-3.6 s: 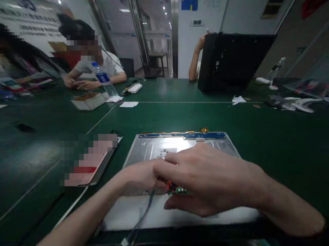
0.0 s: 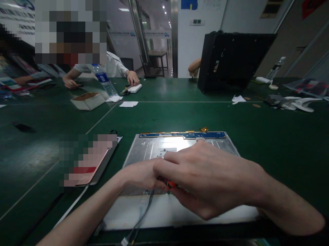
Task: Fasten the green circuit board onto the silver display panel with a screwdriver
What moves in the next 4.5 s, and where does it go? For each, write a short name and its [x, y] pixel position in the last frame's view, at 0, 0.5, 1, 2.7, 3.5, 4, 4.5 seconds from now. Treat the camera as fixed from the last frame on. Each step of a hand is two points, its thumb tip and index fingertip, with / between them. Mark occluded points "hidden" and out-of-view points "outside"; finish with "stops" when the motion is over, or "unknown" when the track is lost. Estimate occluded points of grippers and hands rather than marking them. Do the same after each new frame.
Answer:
right hand: [173, 194]/[164, 182] [170, 192]/[163, 179] [174, 188]/[165, 181] [173, 194]/[165, 181] [175, 192]/[162, 182] [171, 192]/[165, 181] [176, 187]/[166, 182]

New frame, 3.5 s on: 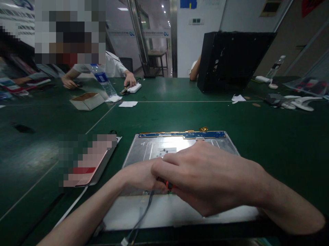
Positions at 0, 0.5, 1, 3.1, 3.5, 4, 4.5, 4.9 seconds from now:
orange and black screwdriver: [170, 185] [170, 184] [169, 183] [167, 186] [167, 186] [167, 183] [176, 174] [204, 131]
left hand: [165, 188]/[169, 187] [165, 190]/[168, 188] [164, 188]/[169, 187] [166, 188]/[176, 182] [166, 189]/[174, 185] [165, 190]/[166, 190] unknown
right hand: [175, 192]/[162, 182] [171, 192]/[165, 181] [176, 186]/[165, 182] [172, 187]/[160, 182] [170, 185]/[160, 181] [170, 184]/[163, 180] [176, 179]/[171, 171] [203, 138]/[200, 121]

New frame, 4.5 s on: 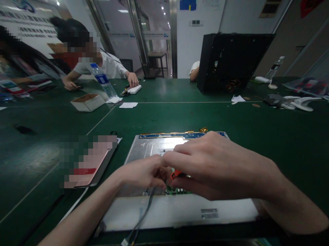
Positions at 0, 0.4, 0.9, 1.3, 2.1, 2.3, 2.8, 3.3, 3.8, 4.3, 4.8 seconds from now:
orange and black screwdriver: [176, 175] [203, 132] [209, 136] [211, 140] [219, 130] [219, 131] [218, 133] stops
right hand: [176, 180]/[171, 172] [203, 139]/[199, 123] [210, 138]/[216, 136] [211, 141]/[216, 139] [229, 123]/[227, 130] [228, 125]/[226, 131] [226, 126]/[225, 132] stops

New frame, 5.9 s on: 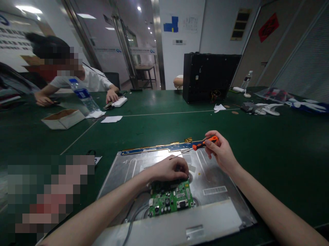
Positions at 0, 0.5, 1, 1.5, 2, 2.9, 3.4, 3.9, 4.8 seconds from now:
orange and black screwdriver: [199, 146] [198, 145] [202, 156] [196, 160] stops
right hand: [204, 141]/[207, 137] [199, 143]/[200, 129] [204, 158]/[210, 137] [198, 165]/[200, 145] [193, 166]/[196, 148] [192, 165]/[194, 148] stops

